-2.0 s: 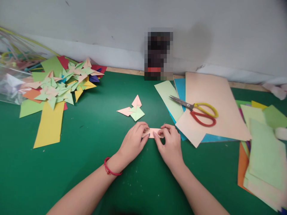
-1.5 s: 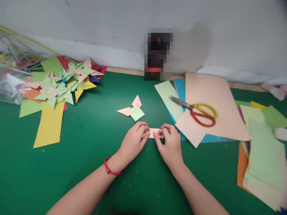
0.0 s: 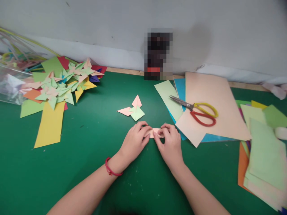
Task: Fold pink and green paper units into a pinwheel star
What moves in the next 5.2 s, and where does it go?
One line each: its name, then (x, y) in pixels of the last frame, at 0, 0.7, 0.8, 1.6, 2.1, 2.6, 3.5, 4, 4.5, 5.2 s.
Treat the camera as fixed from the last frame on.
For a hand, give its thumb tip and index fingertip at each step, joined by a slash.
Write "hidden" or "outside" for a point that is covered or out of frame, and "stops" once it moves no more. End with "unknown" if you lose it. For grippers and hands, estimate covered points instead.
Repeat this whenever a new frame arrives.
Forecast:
left hand: (149, 134)/(153, 130) (150, 136)/(153, 130) (148, 136)/(153, 130) (151, 138)/(153, 130) (151, 139)/(153, 130) (153, 138)/(152, 130) (144, 137)/(152, 130) (143, 138)/(152, 129) (150, 137)/(153, 130) (150, 136)/(150, 127)
right hand: (156, 133)/(159, 135) (155, 136)/(156, 135) (156, 136)/(155, 135) (154, 136)/(155, 134) (155, 137)/(155, 134) (158, 138)/(156, 134) (162, 139)/(156, 135) (159, 137)/(156, 137) (159, 137)/(156, 137) (156, 135)/(159, 137)

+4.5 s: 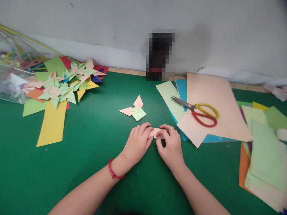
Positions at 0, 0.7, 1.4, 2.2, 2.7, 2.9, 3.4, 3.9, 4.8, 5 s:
pale pink folded paper unit: (154, 133) (152, 134) (153, 135) (153, 136) (153, 139) (152, 138) (155, 145) (158, 144) stops
left hand: (152, 137)/(154, 130) (151, 136)/(151, 127) (150, 136)/(147, 132) (149, 134)/(145, 125) (148, 131)/(150, 132) (149, 133)/(151, 134) (155, 141)/(156, 145) (154, 140)/(155, 145) (154, 142)/(152, 148) (152, 139)/(150, 146)
right hand: (160, 137)/(157, 137) (158, 135)/(160, 137) (161, 135)/(160, 129) (158, 136)/(157, 130) (156, 138)/(156, 137) (154, 140)/(155, 143) (156, 139)/(157, 142) (159, 137)/(159, 140) stops

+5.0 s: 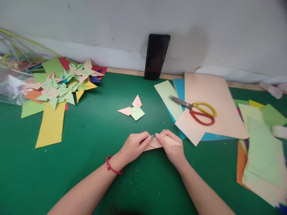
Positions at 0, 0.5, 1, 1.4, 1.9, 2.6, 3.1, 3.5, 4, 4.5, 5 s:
pale pink folded paper unit: (157, 143) (155, 143) (156, 141) (158, 137) (157, 138) (153, 135) (155, 131) (154, 132) (153, 132) stops
left hand: (151, 138)/(149, 145) (150, 137)/(149, 142) (150, 136)/(152, 139) (149, 136)/(154, 131) (148, 135)/(153, 135) (147, 131)/(148, 132) (146, 136)/(151, 132) (150, 139)/(155, 137) (151, 139)/(152, 138) (153, 139)/(152, 138) (151, 135)/(152, 137)
right hand: (157, 135)/(158, 141) (156, 137)/(156, 141) (157, 135)/(158, 137) (163, 130)/(164, 135) (166, 132)/(157, 138) (162, 133)/(160, 138) (164, 130)/(163, 131) (161, 131)/(160, 132) (161, 132)/(160, 130) (158, 133)/(156, 129) (155, 134)/(156, 132)

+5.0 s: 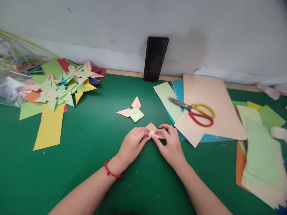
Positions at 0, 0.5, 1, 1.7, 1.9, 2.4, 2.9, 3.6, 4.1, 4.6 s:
left hand: (150, 137)/(151, 139) (145, 133)/(147, 132) (145, 132)/(146, 130) (144, 131)/(146, 129) (144, 131)/(146, 129) (143, 131)/(147, 130) (144, 131)/(150, 131) (149, 134)/(149, 130) (149, 134)/(149, 131) (141, 135)/(148, 131)
right hand: (154, 136)/(156, 134) (158, 134)/(158, 134) (158, 132)/(162, 132) (159, 132)/(162, 134) (159, 132)/(162, 134) (159, 132)/(162, 134) (158, 132)/(161, 132) (154, 134)/(157, 132) (155, 134)/(155, 131) (159, 135)/(156, 132)

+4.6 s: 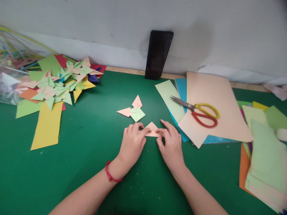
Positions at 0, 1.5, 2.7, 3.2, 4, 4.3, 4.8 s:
left hand: (142, 135)/(149, 132) (148, 135)/(151, 131) (148, 135)/(150, 131) (148, 135)/(150, 131) (150, 144)/(157, 133) (160, 153)/(158, 135) (158, 153)/(151, 132)

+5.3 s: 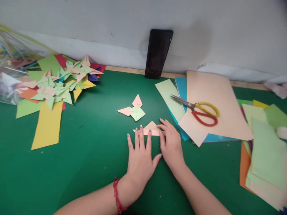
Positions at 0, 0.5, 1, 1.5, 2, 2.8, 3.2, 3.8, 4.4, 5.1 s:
pale pink folded paper unit: (152, 130) (152, 130) (152, 130) (151, 129) (153, 131) (152, 136) (147, 133) (149, 136) (149, 132) (151, 132)
left hand: (159, 152)/(151, 131) (160, 152)/(150, 131) (148, 136)/(149, 131) (148, 136)/(151, 135) (151, 134)/(147, 120) (153, 137)/(153, 135) (150, 131)/(147, 134) (152, 134)/(147, 136) (151, 132)/(149, 136) (153, 137)/(147, 140)
right hand: (161, 133)/(156, 127) (168, 137)/(160, 123) (168, 133)/(161, 124) (159, 136)/(155, 128) (160, 135)/(159, 131) (160, 138)/(154, 131) (154, 143)/(148, 143) (154, 142)/(147, 142) (155, 139)/(155, 139) (158, 136)/(159, 137)

